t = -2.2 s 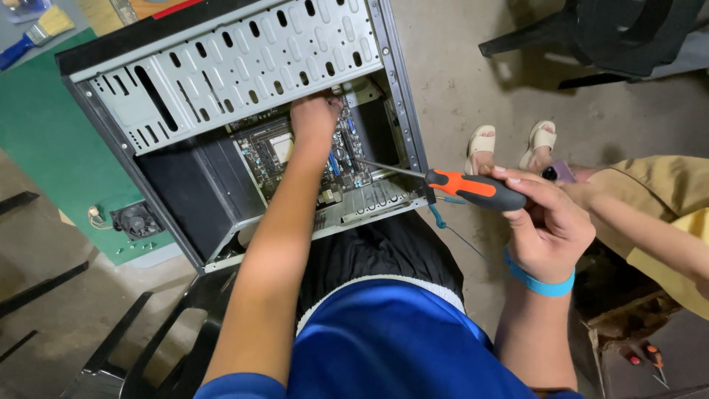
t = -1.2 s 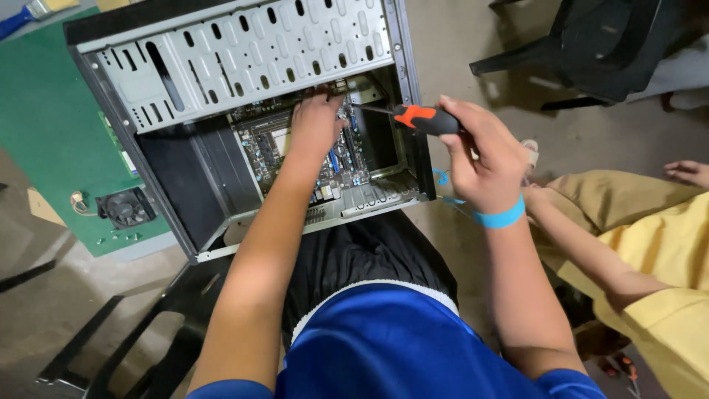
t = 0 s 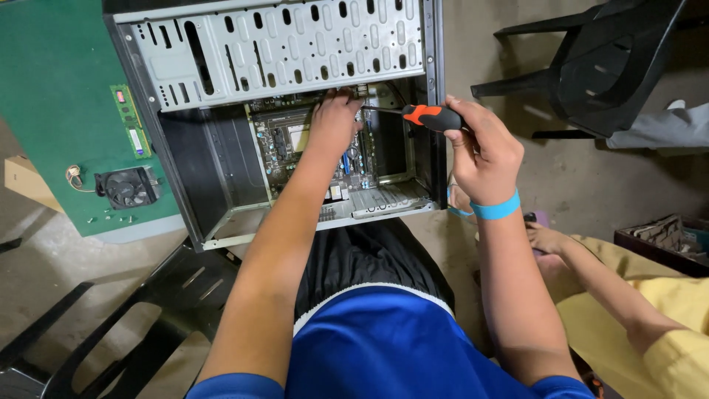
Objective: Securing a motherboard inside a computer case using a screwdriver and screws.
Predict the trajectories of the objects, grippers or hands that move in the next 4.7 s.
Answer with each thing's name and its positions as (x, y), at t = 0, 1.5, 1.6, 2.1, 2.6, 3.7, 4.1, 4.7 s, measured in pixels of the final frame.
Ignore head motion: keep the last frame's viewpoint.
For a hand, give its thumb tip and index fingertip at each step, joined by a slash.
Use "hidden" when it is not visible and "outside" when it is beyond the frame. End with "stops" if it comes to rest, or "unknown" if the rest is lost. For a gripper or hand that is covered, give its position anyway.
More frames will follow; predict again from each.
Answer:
orange and black screwdriver: (415, 114) (392, 105) (396, 106) (388, 111) (387, 116) (378, 112) (387, 112) (386, 104)
left hand: (359, 126)/(360, 106) (363, 114)/(367, 112) (362, 114)/(369, 110) (369, 124)/(370, 113) (376, 130)/(372, 110) (377, 117)/(375, 122) (375, 124)/(379, 121) (382, 110)/(381, 114)
right hand: (449, 125)/(451, 102) (410, 117)/(414, 86) (429, 116)/(418, 89) (413, 126)/(409, 91) (399, 113)/(451, 136) (390, 133)/(410, 105) (401, 122)/(426, 111) (397, 121)/(425, 105)

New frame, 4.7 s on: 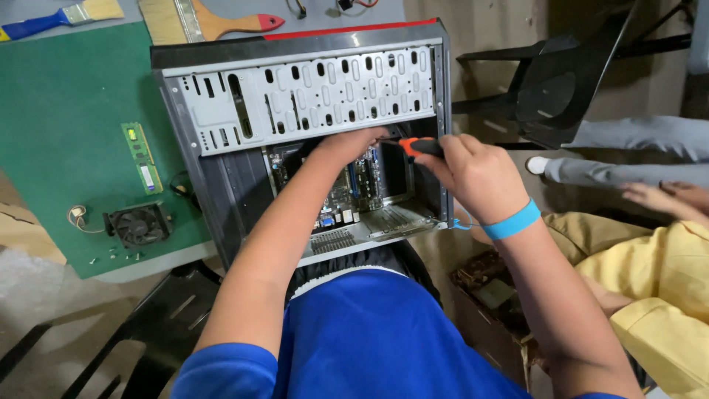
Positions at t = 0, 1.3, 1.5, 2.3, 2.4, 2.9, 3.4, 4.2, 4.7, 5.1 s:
orange and black screwdriver: (411, 145) (410, 144) (410, 145) (443, 153) (456, 158) (459, 192) (465, 192) (436, 189) (368, 200) (372, 208)
left hand: (388, 142)/(385, 144) (375, 159)/(377, 154) (376, 157)/(377, 151) (370, 157)/(372, 148) (371, 158)/(372, 149) (373, 151)/(375, 140) (374, 148)/(376, 135) (94, 297)/(100, 291) (124, 250)/(115, 242) (141, 257)/(138, 252)
right hand: (422, 160)/(446, 146) (435, 154)/(433, 140) (435, 155)/(436, 140) (456, 169)/(460, 146) (474, 178)/(482, 155) (479, 209)/(488, 191) (484, 209)/(495, 191) (489, 194)/(494, 173) (413, 209)/(417, 197) (416, 219)/(420, 209)

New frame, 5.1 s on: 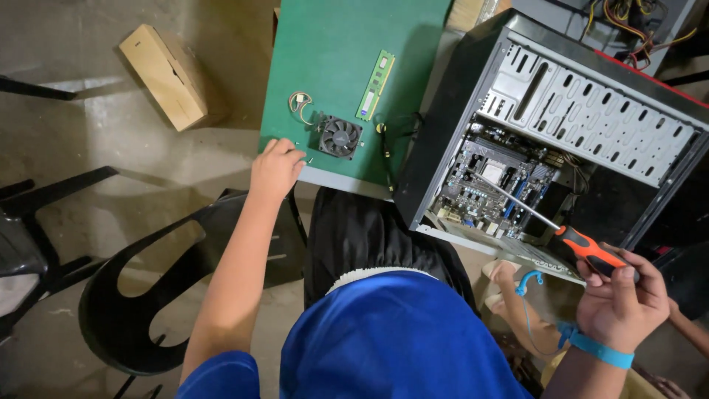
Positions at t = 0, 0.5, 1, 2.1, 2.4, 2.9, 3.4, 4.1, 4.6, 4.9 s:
orange and black screwdriver: (566, 235) (584, 254) (559, 270) (592, 271) (581, 260) (596, 241) (592, 233) (577, 231) (589, 236) (591, 239)
small silver screw: hidden hidden (485, 218) (538, 236) (530, 228) (540, 193) (524, 165) (512, 163) stops
left hand: (300, 162)/(301, 157) (288, 155)/(287, 149) (481, 224)/(483, 214) (535, 239)/(542, 237) (529, 236)/(532, 230) (537, 199)/(538, 187) (522, 165)/(525, 162) (503, 159)/(514, 155) stops
right hand: (624, 266)/(624, 260) (639, 288)/(643, 282) (625, 301)/(616, 287) (665, 302)/(654, 283) (657, 284)/(639, 273) (662, 270)/(644, 259) (653, 267)/(642, 258) (637, 273)/(633, 262) (650, 279)/(647, 268) (650, 282)/(648, 270)

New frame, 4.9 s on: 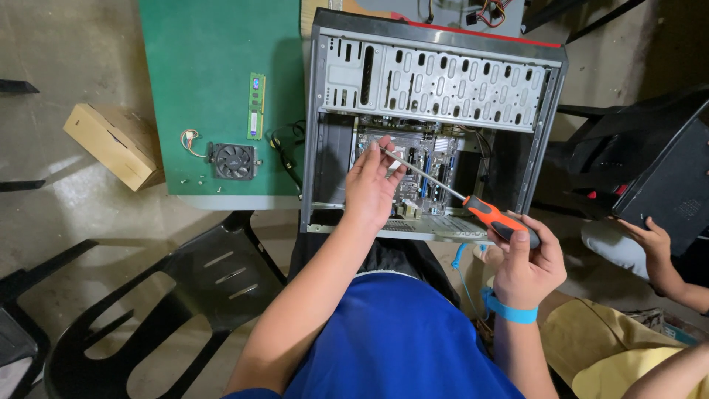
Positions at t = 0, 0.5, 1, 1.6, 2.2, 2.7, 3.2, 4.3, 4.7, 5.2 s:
orange and black screwdriver: (469, 202) (465, 207) (418, 190) (408, 181) (403, 172) (401, 170) (403, 170) (379, 138) (374, 135) (369, 132)
left hand: (373, 145)/(387, 138) (375, 148)/(387, 144) (372, 154)/(380, 152) (368, 152)/(377, 147) (374, 144)/(383, 144) (375, 143)/(384, 146) (376, 143)/(387, 146) (391, 168)/(370, 168) (391, 164)/(369, 167) (374, 155)/(361, 165)
right hand: (525, 230)/(527, 219) (514, 239)/(522, 230) (439, 214)/(449, 197) (425, 207)/(437, 193) (419, 198)/(429, 181) (417, 195)/(428, 179) (419, 195)/(430, 178) (397, 156)/(395, 136) (401, 151)/(382, 130) (389, 150)/(377, 132)

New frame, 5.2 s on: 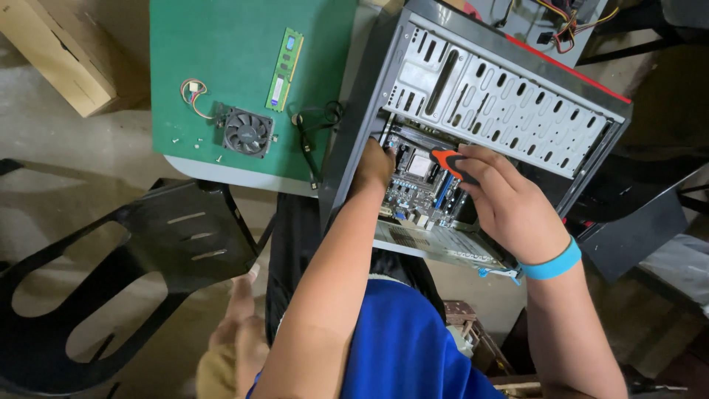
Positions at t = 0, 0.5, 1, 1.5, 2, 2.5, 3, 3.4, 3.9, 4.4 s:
orange and black screwdriver: (442, 157) (440, 154) (443, 156) (446, 160) (450, 162) (452, 163) (452, 162) (457, 165) (449, 162) (440, 155)
left hand: (397, 153)/(380, 159) (397, 155)/(376, 160) (400, 156)/(381, 158) (388, 146)/(368, 140) (368, 142)/(361, 143) (376, 143)/(366, 145) (373, 137)/(356, 137) (379, 140)/(352, 129) (384, 143)/(358, 133) (376, 139)/(352, 134)
right hand: (459, 182)/(454, 162) (461, 177)/(453, 158) (458, 176)/(459, 150) (464, 180)/(464, 154) (465, 178)/(460, 152) (463, 179)/(461, 154) (464, 180)/(455, 158) (479, 184)/(462, 161) (451, 180)/(463, 157) (446, 165)/(475, 164)

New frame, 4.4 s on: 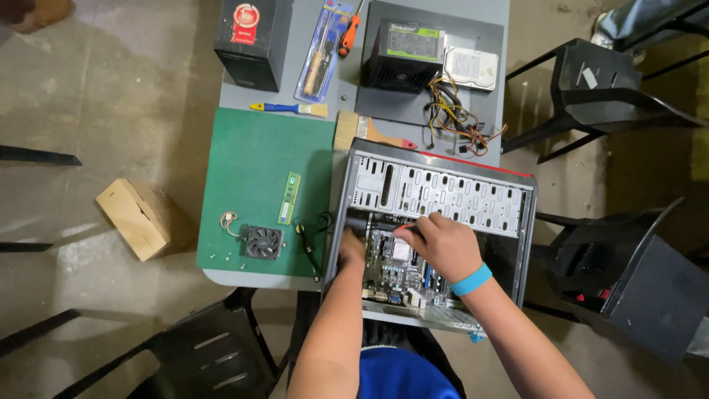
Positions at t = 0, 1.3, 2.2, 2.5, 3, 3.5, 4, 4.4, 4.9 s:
left hand: (369, 241)/(350, 241) (366, 236)/(352, 237) (368, 238)/(355, 240) (371, 241)/(355, 243) (374, 235)/(354, 239) (375, 246)/(369, 245) (396, 232)/(395, 220) (398, 242)/(400, 222) (402, 240)/(404, 228)
right hand: (399, 235)/(422, 232) (395, 236)/(419, 233) (395, 235)/(416, 221) (391, 230)/(429, 229) (402, 223)/(398, 211) (397, 235)/(399, 222) (390, 227)/(419, 228) (406, 229)/(403, 221) (412, 231)/(407, 226)

